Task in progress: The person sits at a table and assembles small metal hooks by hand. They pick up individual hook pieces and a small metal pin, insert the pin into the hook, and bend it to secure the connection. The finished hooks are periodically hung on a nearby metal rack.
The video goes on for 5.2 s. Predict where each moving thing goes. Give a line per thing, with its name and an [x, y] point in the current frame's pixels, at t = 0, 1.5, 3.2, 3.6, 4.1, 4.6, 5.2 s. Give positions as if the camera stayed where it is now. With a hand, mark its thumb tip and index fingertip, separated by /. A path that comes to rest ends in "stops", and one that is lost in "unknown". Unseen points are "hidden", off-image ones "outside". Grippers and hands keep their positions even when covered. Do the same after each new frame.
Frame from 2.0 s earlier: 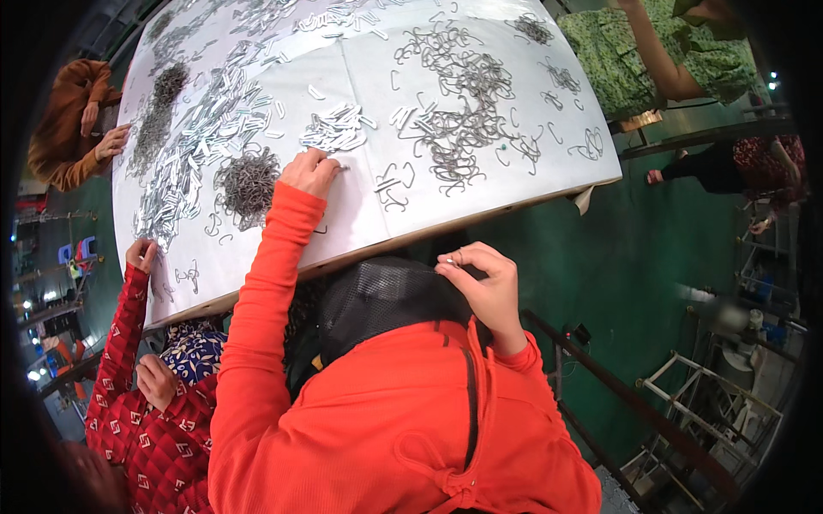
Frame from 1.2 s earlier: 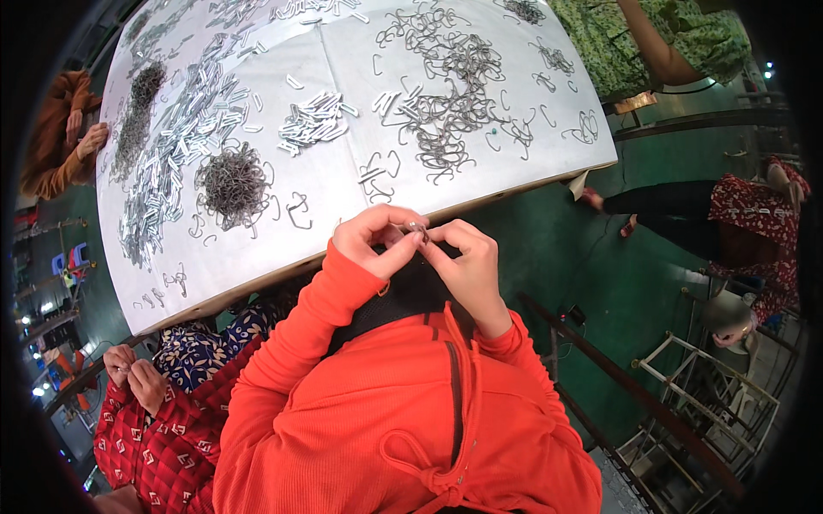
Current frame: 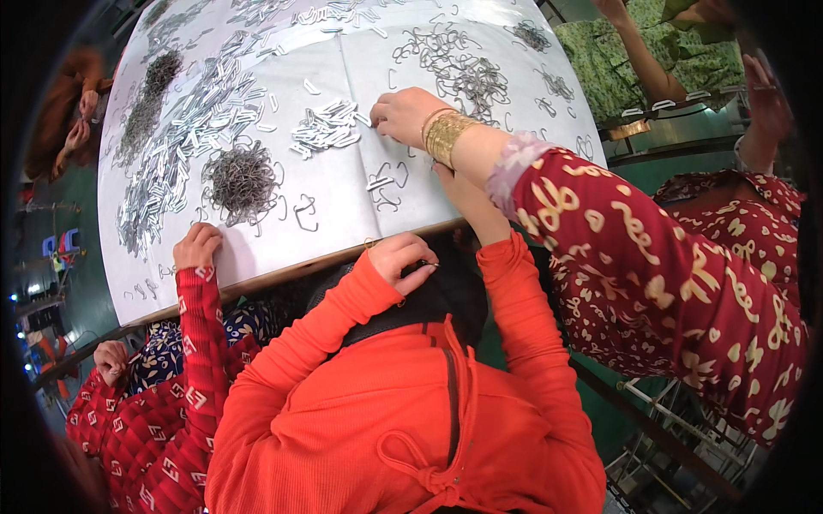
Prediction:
left hand: [429, 269]/[432, 262] [433, 262]/[434, 256] [434, 246]/[434, 235] [433, 258]/[436, 250] [429, 274]/[432, 267] stops
right hand: [392, 123]/[383, 117] [453, 265]/[458, 262] [440, 263]/[447, 260] [442, 262]/[451, 255] [463, 160]/[469, 159] [481, 150]/[489, 145] [450, 145]/[453, 140]

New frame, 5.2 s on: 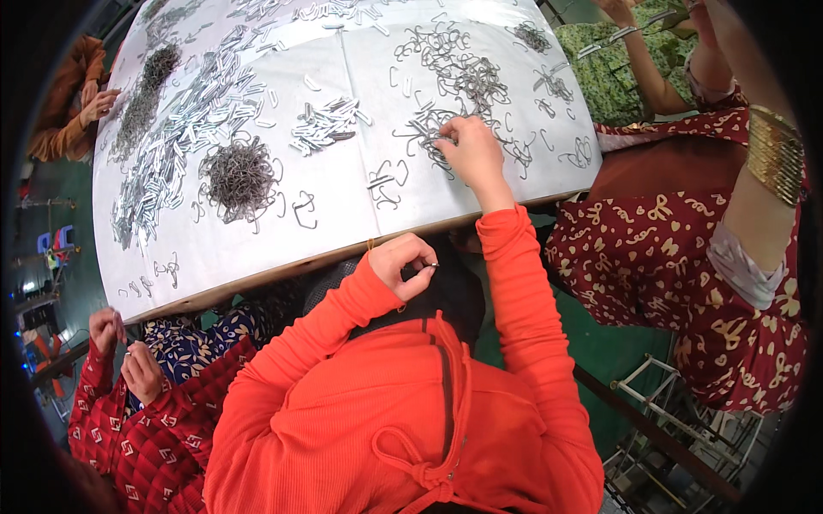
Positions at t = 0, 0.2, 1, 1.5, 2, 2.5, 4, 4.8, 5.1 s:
chain of linked metal hooks and clips: [433, 265] [434, 268] [437, 268] [435, 248] [439, 250] [435, 248] [433, 243] [436, 255] [435, 253]
curved wire hook: hidden hidden [446, 136] [462, 243] [453, 243] hidden hidden hidden hidden
left hand: [427, 272]/[428, 265] [428, 275]/[430, 267] [430, 274]/[433, 267] [431, 257]/[431, 249] [432, 256]/[433, 246] [333, 158]/[336, 145] [426, 250]/[430, 244] [425, 261]/[431, 254] [423, 262]/[429, 254]
right hand: [442, 142]/[445, 138] [438, 141]/[440, 137] [442, 136]/[444, 133] [472, 230]/[471, 223] [455, 246]/[459, 244] [455, 258]/[461, 252] [475, 203]/[481, 193] [433, 166]/[441, 159] [439, 147]/[446, 142]

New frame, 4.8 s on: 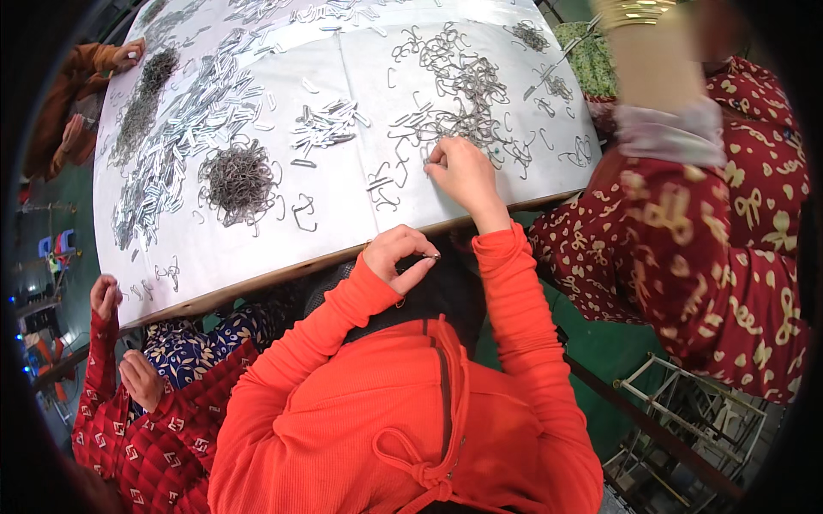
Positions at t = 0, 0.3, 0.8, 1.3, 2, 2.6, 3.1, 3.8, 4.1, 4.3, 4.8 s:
chain of linked metal hooks and clips: [435, 256] [434, 255] [433, 258] [433, 237] [425, 247] [422, 238] [415, 239] [412, 242] [416, 230] [423, 232] [424, 236]
flat silver metal clip: [379, 184] [379, 184] [379, 184] [379, 184] [380, 180] [421, 223] hidden hidden hidden hidden hidden
curved wire hook: hidden hidden [424, 139] [442, 236] hidden hidden hidden hidden hidden hidden hidden
curved wire hook: hidden hidden hidden hidden hidden hidden hidden [419, 187] [439, 215] [436, 229] hidden
left hand: [424, 262]/[430, 255] [422, 263]/[428, 255] [423, 264]/[429, 256] [426, 243]/[426, 236] [375, 186]/[371, 178] [412, 226]/[414, 224] [409, 245]/[412, 237] [403, 249]/[404, 242] [408, 241]/[408, 234] stops
right hand: [431, 168]/[439, 160] [436, 149]/[443, 143] [419, 142]/[427, 141] [450, 231]/[451, 228] [437, 253]/[442, 249] [423, 245]/[430, 239] [430, 233]/[436, 224] [413, 186]/[417, 184] [445, 207]/[442, 204] [444, 229]/[440, 224] [437, 234]/[437, 231]

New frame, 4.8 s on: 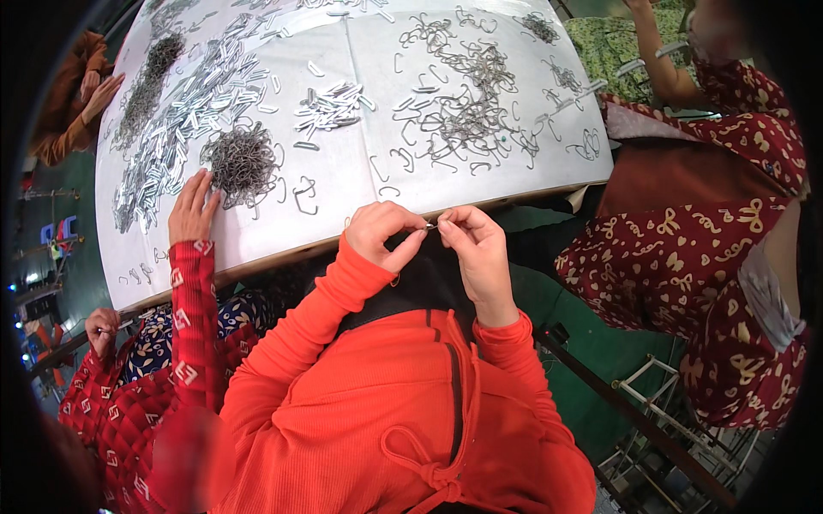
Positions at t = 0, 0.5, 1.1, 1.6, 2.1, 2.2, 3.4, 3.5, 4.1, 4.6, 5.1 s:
chain of linked metal hooks and clips: [431, 226] [425, 244] [422, 228] [423, 227] [424, 235] [425, 235] [428, 231] [426, 232] [425, 224] [425, 227] [426, 235]
flat silver metal clip: [306, 145] [310, 142] [424, 215] hidden hidden hidden hidden hidden hidden hidden hidden
flat silver metal clip: hidden hidden hidden hidden hidden hidden [342, 124] [341, 120] [429, 206] hidden hidden
left hand: [416, 233]/[416, 227] [304, 143]/[304, 137] [412, 217]/[417, 210] [414, 231]/[417, 224] [414, 240]/[418, 233] [414, 241]/[419, 234] [339, 134]/[338, 124] [341, 126]/[341, 117] [423, 202]/[422, 197] [419, 233]/[418, 224] [419, 239]/[417, 232]
right hand: [445, 224]/[444, 222] [443, 248]/[443, 243] [427, 238]/[430, 231] [438, 226]/[444, 213] [429, 146]/[438, 145] [432, 141]/[438, 142] [441, 235]/[447, 231] [439, 236]/[444, 231] [433, 229]/[438, 222] [457, 207]/[461, 198] [458, 169]/[468, 158]

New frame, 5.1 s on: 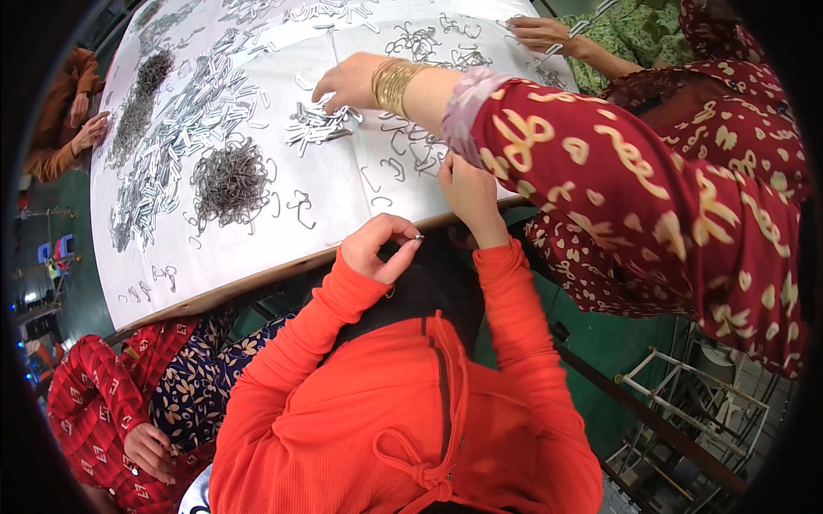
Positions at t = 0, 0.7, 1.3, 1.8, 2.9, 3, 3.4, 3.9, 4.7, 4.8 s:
chain of linked metal hooks and clips: [418, 238] [417, 232] [422, 229] [426, 233] [435, 235] [431, 234] [425, 234] [415, 235] [426, 246] [426, 245]
flat silver metal clip: hidden hidden hidden hidden [383, 170] [413, 201] [422, 217] hidden hidden hidden
left hand: [412, 242]/[409, 235] [410, 239]/[407, 232] [413, 237]/[411, 226] [419, 241]/[415, 231] [380, 177]/[382, 169] [410, 207]/[413, 199] [420, 223]/[420, 214] [415, 244]/[417, 235] [423, 254]/[425, 245] [422, 254]/[424, 245]
right hand: [446, 173]/[455, 162] [456, 168]/[461, 163] [449, 231]/[445, 227] [443, 229]/[441, 223] [441, 240]/[445, 234] [435, 240]/[441, 235] [433, 240]/[441, 235] [442, 151]/[442, 142] [427, 140]/[432, 139] [425, 138]/[430, 138]

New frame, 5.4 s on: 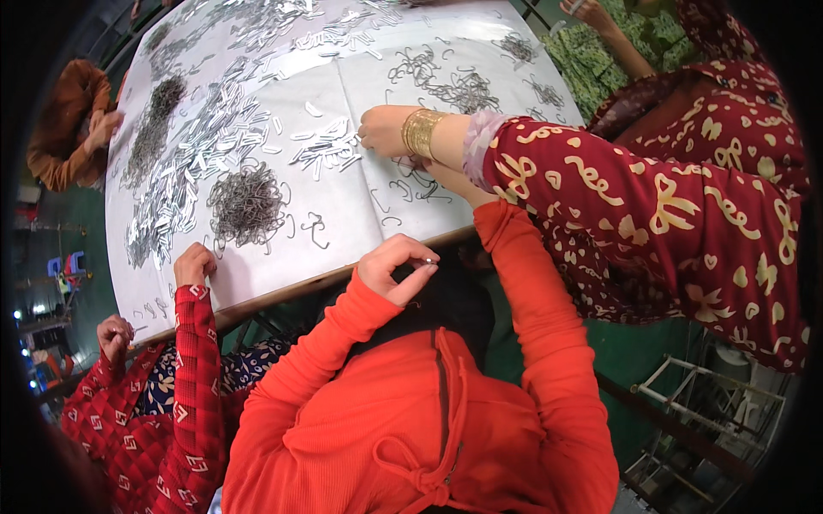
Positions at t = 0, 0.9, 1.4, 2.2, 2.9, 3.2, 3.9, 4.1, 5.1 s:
chain of linked metal hooks and clips: [430, 261] [431, 244] [442, 243] [437, 258] [434, 245] [430, 245] [426, 244] [431, 244] [440, 234]
flat silver metal clip: hidden hidden hidden [350, 153] [430, 230] hidden hidden hidden hidden
curved wire hook: hidden [450, 154] [457, 239] hidden hidden hidden hidden hidden hidden
curved wire hook: hidden hidden hidden hidden hidden hidden hidden [430, 133] [451, 240]
left hand: [427, 269]/[430, 262] [424, 247]/[427, 237] [437, 251]/[445, 234] [346, 157]/[341, 153] [425, 237]/[429, 230] [423, 250]/[430, 239] [418, 248]/[427, 239] [420, 248]/[431, 238] [433, 241]/[439, 232]
right hand: [382, 145]/[380, 145] [458, 164]/[454, 154] [468, 238]/[461, 239] [441, 264]/[444, 261] [437, 256]/[442, 249] [456, 239]/[457, 228] [463, 136]/[468, 131] [436, 135]/[437, 130] [459, 237]/[457, 230]

